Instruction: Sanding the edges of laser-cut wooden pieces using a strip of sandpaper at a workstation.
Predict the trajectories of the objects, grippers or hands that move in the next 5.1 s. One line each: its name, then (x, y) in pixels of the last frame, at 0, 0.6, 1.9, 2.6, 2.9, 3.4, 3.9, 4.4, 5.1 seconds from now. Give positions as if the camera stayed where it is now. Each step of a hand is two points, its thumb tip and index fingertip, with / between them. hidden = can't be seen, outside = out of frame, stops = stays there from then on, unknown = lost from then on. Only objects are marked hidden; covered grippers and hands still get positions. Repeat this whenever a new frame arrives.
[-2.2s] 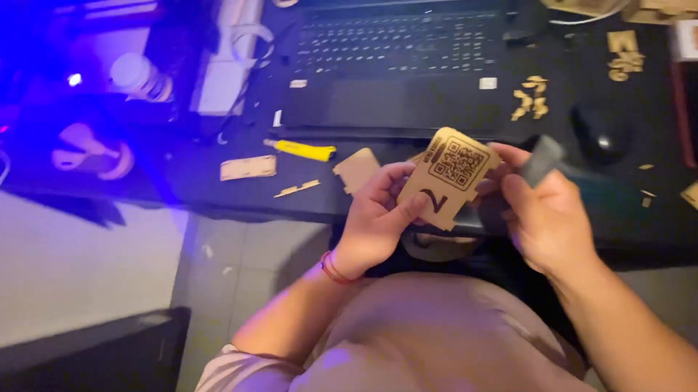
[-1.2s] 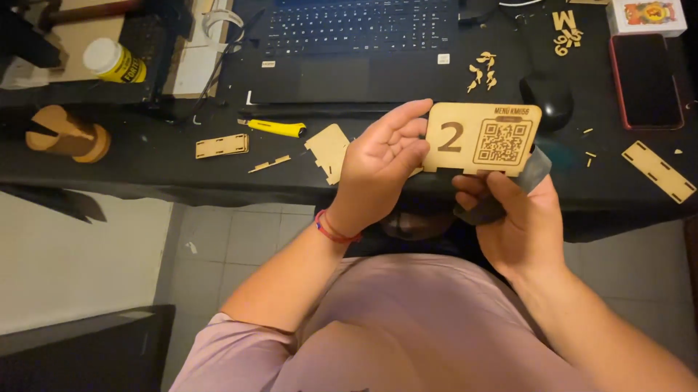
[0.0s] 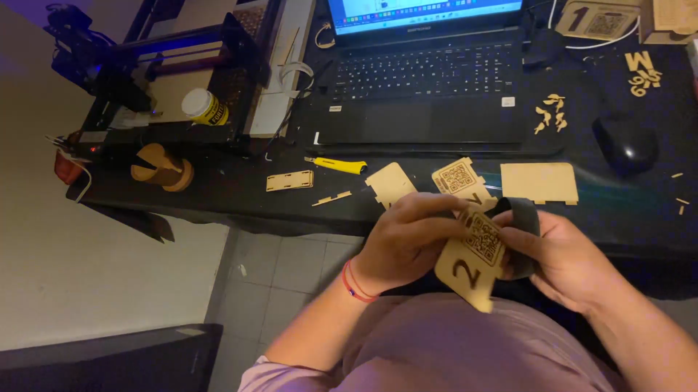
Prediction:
wooden QR code sign with number 2: (474, 255) (386, 196) (383, 182) (396, 179) (398, 178) (391, 175) stops
dark curled sandpaper strip: (523, 226) (480, 178) (487, 200) (507, 200) stops
black computer mouse: (626, 143) (626, 143) (626, 143) (617, 143) (614, 137) (614, 143) stops
left hand: (449, 227)/(465, 231) (357, 204)/(364, 198) (363, 182)/(367, 168) (371, 175)/(376, 166) (374, 177)/(378, 167) (364, 173)/(365, 164) stops
right hand: (502, 229)/(487, 230) (491, 220)/(495, 216) (497, 230)/(491, 211) (602, 153)/(623, 121) (596, 142)/(617, 109) (596, 144)/(608, 119) stops

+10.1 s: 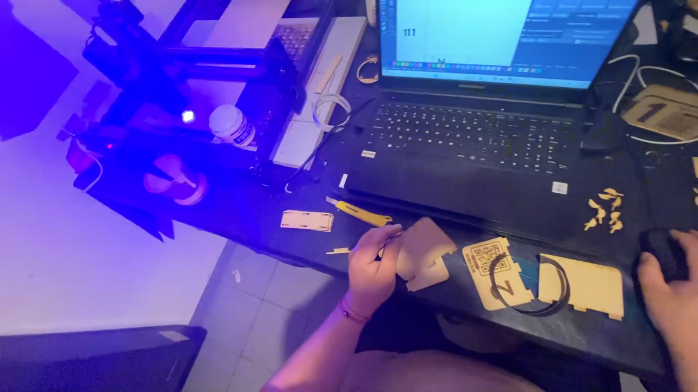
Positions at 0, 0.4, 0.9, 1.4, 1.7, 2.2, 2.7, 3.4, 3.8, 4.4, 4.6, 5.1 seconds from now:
right hand: (649, 259)/(670, 236) (651, 255)/(675, 234) (659, 253)/(679, 235) (656, 260)/(677, 237) (651, 258)/(670, 235) (647, 256)/(662, 236) (647, 257)/(663, 237) (665, 259)/(679, 236) (662, 258)/(679, 236) (654, 258)/(671, 235) stops

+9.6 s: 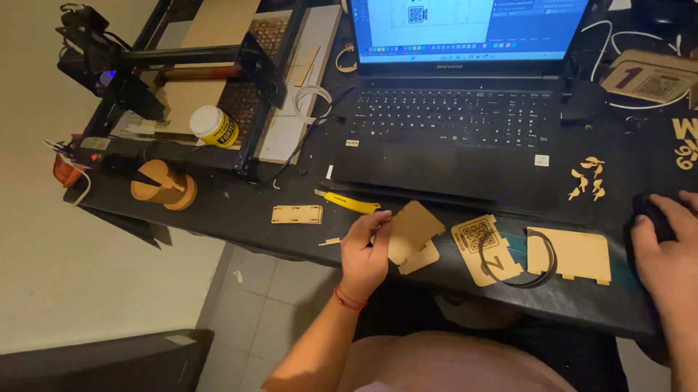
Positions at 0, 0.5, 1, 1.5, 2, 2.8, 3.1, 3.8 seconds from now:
wooden QR code sign with number 2: (413, 231) (414, 231) (414, 231) (414, 231) (414, 230) (414, 231) (435, 230) (659, 306)
black computer mouse: (655, 219) (655, 218) (654, 217) (654, 217) (653, 216) (658, 216) (664, 219) outside
left hand: (386, 224)/(389, 215) (385, 225)/(389, 216) (385, 225)/(389, 215) (385, 224)/(390, 216) (386, 223)/(391, 215) (386, 224)/(390, 214) (402, 224)/(407, 211) (603, 304)/(606, 274)

